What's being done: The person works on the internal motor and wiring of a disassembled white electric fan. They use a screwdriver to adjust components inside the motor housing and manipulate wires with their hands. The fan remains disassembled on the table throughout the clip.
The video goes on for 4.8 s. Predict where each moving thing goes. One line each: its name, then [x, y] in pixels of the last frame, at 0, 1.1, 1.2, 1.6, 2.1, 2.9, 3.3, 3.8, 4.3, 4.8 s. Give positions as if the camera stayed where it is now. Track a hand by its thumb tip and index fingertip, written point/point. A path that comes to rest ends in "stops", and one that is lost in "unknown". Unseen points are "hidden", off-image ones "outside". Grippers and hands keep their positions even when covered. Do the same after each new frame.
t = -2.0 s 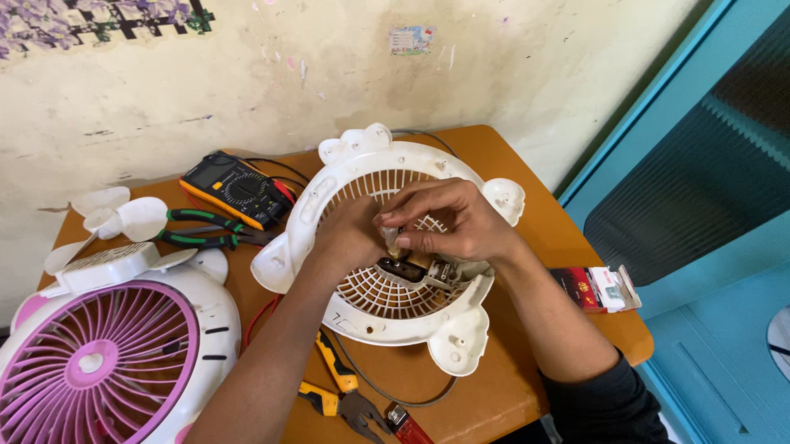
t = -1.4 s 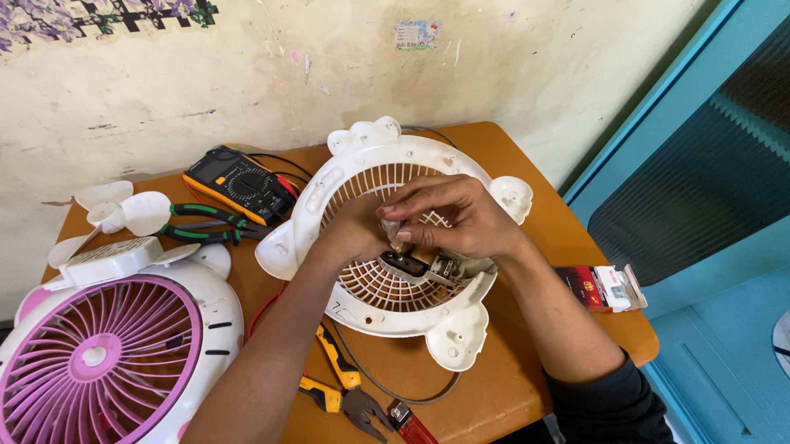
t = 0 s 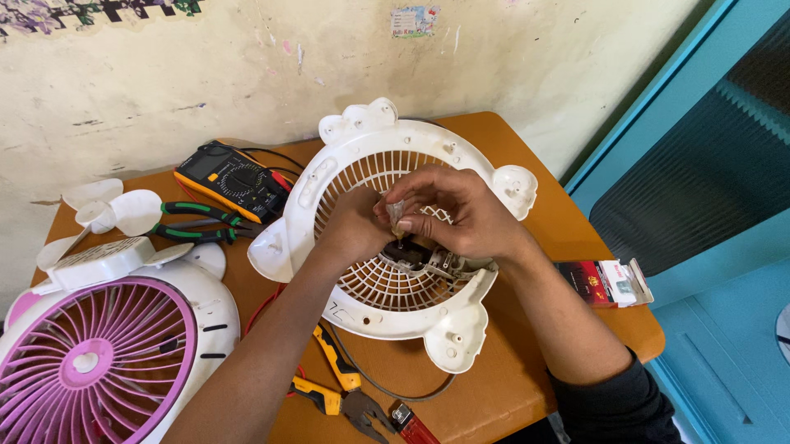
yellow screwdriver with clear handle: [397, 222] [401, 218] [403, 219] [404, 224] [404, 233] [408, 231] [409, 238] [414, 244] [410, 234] [413, 236]
left hand: [403, 223]/[388, 224] [412, 233]/[395, 224] [410, 235]/[393, 222] [406, 243]/[397, 226] [413, 245]/[404, 215] [406, 236]/[406, 207] [391, 269]/[397, 237] [402, 270]/[400, 251] [406, 271]/[405, 241] [401, 279]/[425, 224]
right hand: [404, 226]/[392, 201] [407, 228]/[389, 195] [409, 226]/[390, 193] [415, 227]/[391, 199] [408, 224]/[404, 210] [402, 242]/[406, 223] [402, 230]/[409, 213] [409, 231]/[421, 216] stops

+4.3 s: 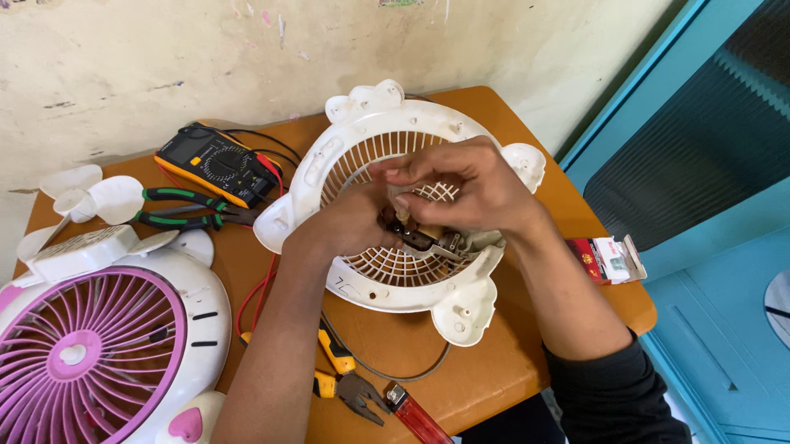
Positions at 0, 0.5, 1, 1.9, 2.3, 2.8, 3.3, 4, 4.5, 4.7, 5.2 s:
yellow screwdriver with clear handle: [400, 207] [404, 210] [418, 205] [410, 200] [408, 210] [416, 207] [407, 208] [415, 202] [420, 198] [414, 210] [421, 206]
left hand: [398, 248]/[397, 217] [393, 256]/[416, 199] [399, 255]/[415, 205] [403, 247]/[407, 211] [402, 249]/[409, 207] [403, 250]/[413, 208] [398, 247]/[410, 215] [397, 245]/[411, 200] [414, 211]/[410, 169] [418, 199]/[411, 182] [382, 192]/[377, 165]
right hand: [405, 205]/[412, 192] [404, 203]/[414, 190] [411, 187]/[429, 175] [409, 196]/[421, 184] [403, 200]/[427, 187] [402, 198]/[440, 175] [407, 208]/[413, 195] [421, 209]/[421, 196] [370, 139]/[371, 134] [369, 166]/[347, 136] [443, 199]/[422, 185]

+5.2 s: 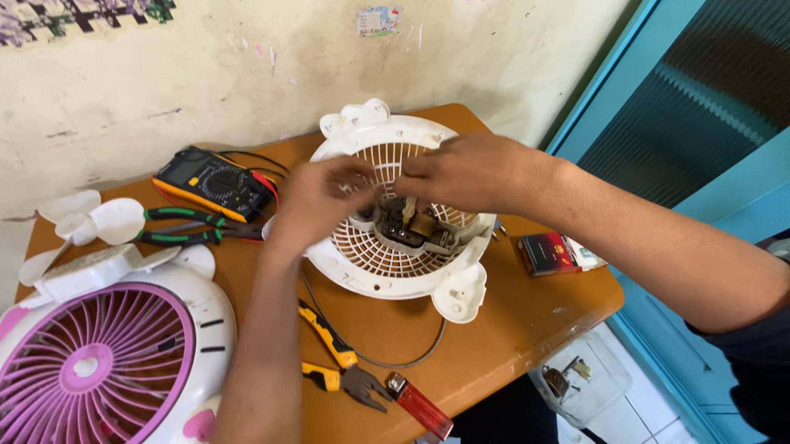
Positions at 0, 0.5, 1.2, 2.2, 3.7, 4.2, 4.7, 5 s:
white fan housing with motor: [395, 210] [384, 209] [371, 180] [362, 200] [356, 201] [354, 196] [347, 193] [356, 196]
yellow screwdriver with clear handle: [410, 207] [406, 218] [395, 220] [386, 223] [390, 220] [394, 215] [383, 207] [380, 213]
left hand: [373, 198]/[367, 174] [320, 214]/[309, 199] [281, 153]/[280, 118] [282, 251]/[281, 153] [274, 268]/[269, 169] [271, 265]/[262, 165] [269, 264]/[259, 163] [275, 270]/[266, 169]
right hand: [429, 199]/[409, 188] [442, 208]/[409, 194] [416, 244]/[414, 220] [394, 231]/[400, 223] [401, 231]/[403, 210] [394, 223]/[404, 209] [383, 208]/[399, 209] [405, 228]/[393, 202]

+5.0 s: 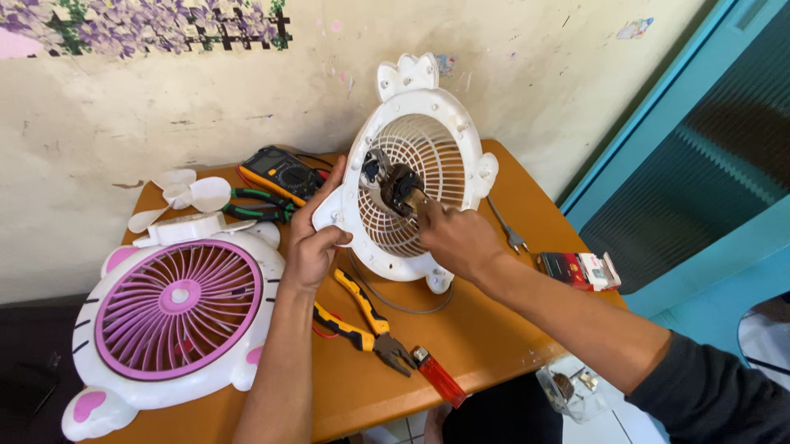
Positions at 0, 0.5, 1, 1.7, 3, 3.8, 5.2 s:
white fan housing with motor: [411, 185] [408, 182] [405, 179] [407, 179] [410, 188] [411, 198] [425, 207]
yellow screwdriver with clear handle: [420, 212] [420, 212] [421, 212] hidden [519, 184] [518, 216] [597, 308]
left hand: [338, 237]/[343, 161] [339, 234]/[341, 159] [339, 236]/[339, 159] [340, 235]/[339, 160] [319, 222]/[326, 168] [315, 220]/[323, 185] [552, 323]/[553, 310]
right hand: [438, 227]/[431, 205] [437, 226]/[434, 212] [419, 223]/[427, 199] [423, 219]/[418, 200] [490, 185]/[482, 183] [485, 202]/[474, 188] [585, 313]/[589, 307]

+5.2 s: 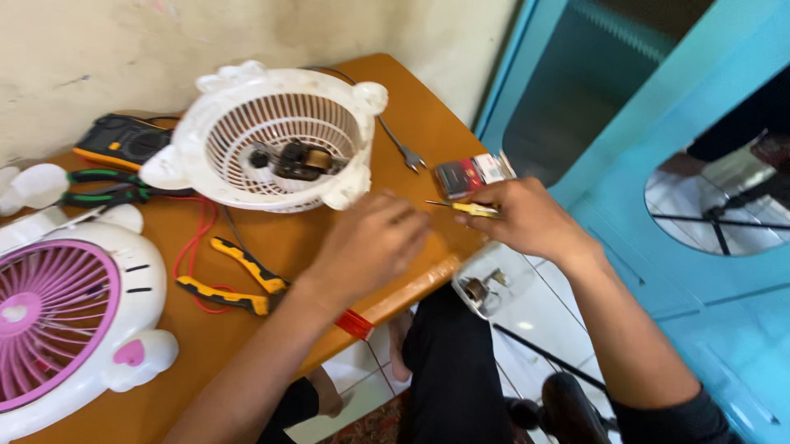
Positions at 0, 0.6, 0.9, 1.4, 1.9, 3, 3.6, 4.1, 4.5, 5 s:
yellow screwdriver with clear handle: [475, 210] [543, 258] [536, 262] [534, 261] [532, 262] [533, 259] [530, 260] [538, 258] stops
small metal screw: hidden hidden hidden hidden hidden hidden hidden hidden [525, 271] [487, 252]
left hand: [423, 237]/[422, 223] [493, 289]/[494, 287] [488, 274]/[494, 259] [488, 275]/[494, 268] [485, 276]/[480, 274] [506, 316]/[504, 313] [500, 319]/[497, 309] [499, 305]/[505, 303] [521, 276]/[519, 279] [475, 237]/[487, 239]
right hand: [463, 218]/[470, 210] [528, 266]/[530, 253] [528, 269]/[526, 254] [528, 273]/[522, 256] [528, 273]/[519, 256] [528, 270]/[518, 258] [527, 272]/[516, 257] [531, 271]/[519, 259] [531, 268]/[518, 257] [525, 270]/[520, 252]

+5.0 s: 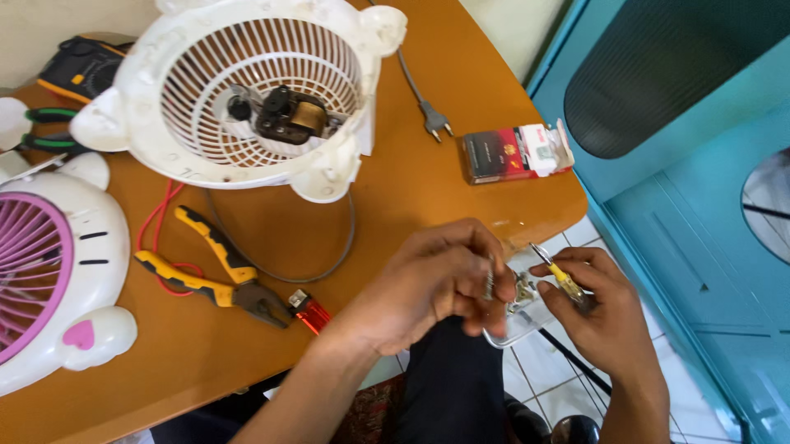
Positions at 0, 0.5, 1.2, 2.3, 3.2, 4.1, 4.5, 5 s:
white fan housing with motor: [249, 91] [249, 91] [254, 105] [258, 150] stops
yellow screwdriver with clear handle: [562, 277] [562, 253] [294, 63] [289, 62] [276, 70] [268, 71] [274, 60] [263, 85]
small metal screw: [490, 286] [247, 110] hidden hidden [243, 169] [241, 157] [234, 146] [238, 149]
left hand: [478, 264]/[494, 267] [252, 106]/[254, 108] [292, 177]/[269, 110] [260, 186]/[267, 132] [239, 149]/[258, 152] [231, 136]/[258, 145] [230, 143]/[256, 147] [234, 148]/[257, 145]
right hand: [545, 291]/[542, 268] [547, 266]/[557, 235] [291, 74]/[298, 33] [301, 68]/[272, 5] [288, 80]/[253, 12] [280, 80]/[241, 6] [281, 59]/outside [274, 89]/[242, 23]

